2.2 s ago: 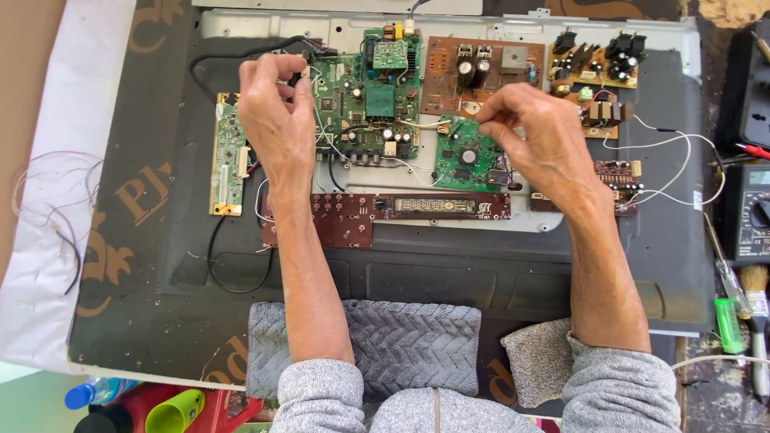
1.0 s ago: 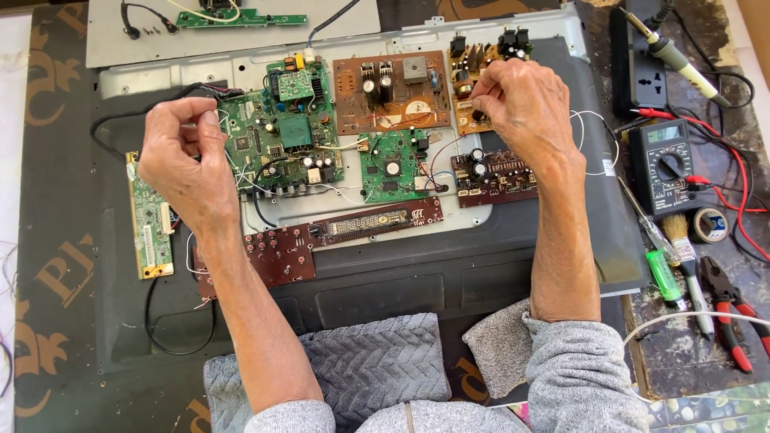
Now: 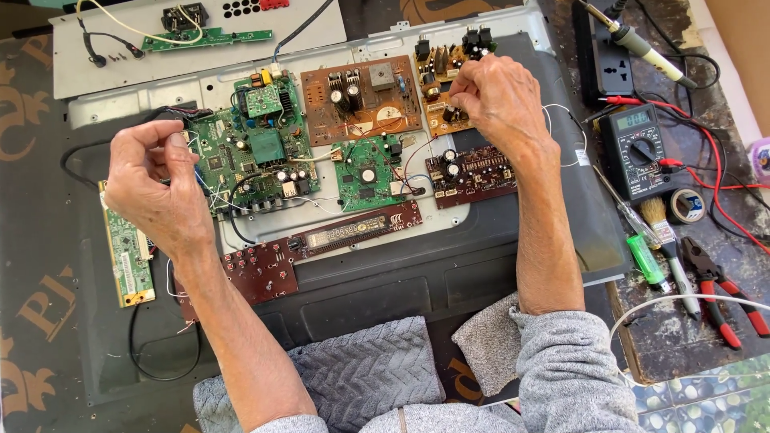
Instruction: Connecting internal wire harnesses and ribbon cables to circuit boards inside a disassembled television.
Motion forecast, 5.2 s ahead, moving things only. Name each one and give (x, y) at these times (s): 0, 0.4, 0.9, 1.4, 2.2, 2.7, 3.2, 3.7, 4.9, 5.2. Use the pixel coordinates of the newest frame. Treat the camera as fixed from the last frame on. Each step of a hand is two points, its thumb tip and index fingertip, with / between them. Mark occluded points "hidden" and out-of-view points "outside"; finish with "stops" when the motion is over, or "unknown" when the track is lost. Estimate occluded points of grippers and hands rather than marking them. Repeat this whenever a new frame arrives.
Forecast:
thin white wire: (557, 106) (554, 105) (575, 120) (510, 103) (576, 121) (574, 116) stops
left hand: (168, 135)/(176, 128) (170, 130)/(176, 126) (173, 130)/(181, 127) (176, 130)/(184, 125) (200, 135)/(208, 130) (248, 151)/(253, 151) (285, 187)/(276, 165) (297, 190)/(278, 177) (290, 191)/(280, 176) (291, 190)/(269, 177)
right hand: (454, 99)/(457, 98) (453, 97)/(453, 99) (503, 72)/(501, 74) (516, 84)/(508, 86) (485, 96)/(484, 91) (479, 91)/(480, 89) stops

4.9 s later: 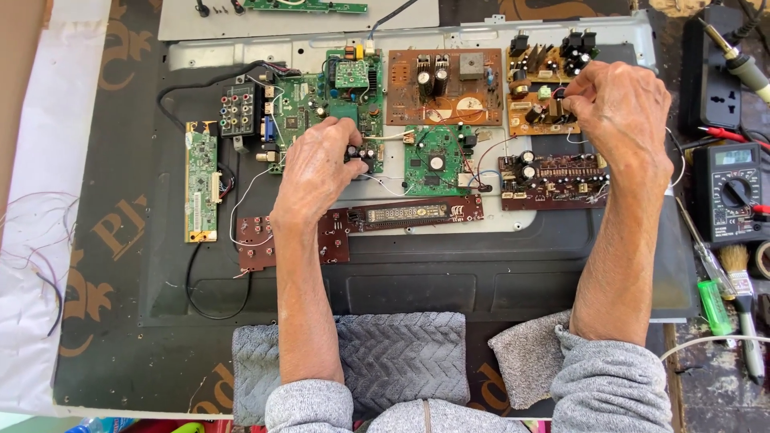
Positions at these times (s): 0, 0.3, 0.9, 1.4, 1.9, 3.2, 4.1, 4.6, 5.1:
thin white wire: (671, 133) (671, 135) (672, 139) (661, 128) (653, 129) (660, 128) (653, 126) stops
right hand: (570, 100)/(572, 99) (568, 101)/(573, 98) (568, 99)/(571, 95) (559, 106)/(558, 101) (553, 109)/(554, 104) (554, 104)/(553, 100) (544, 102)/(542, 106) stops

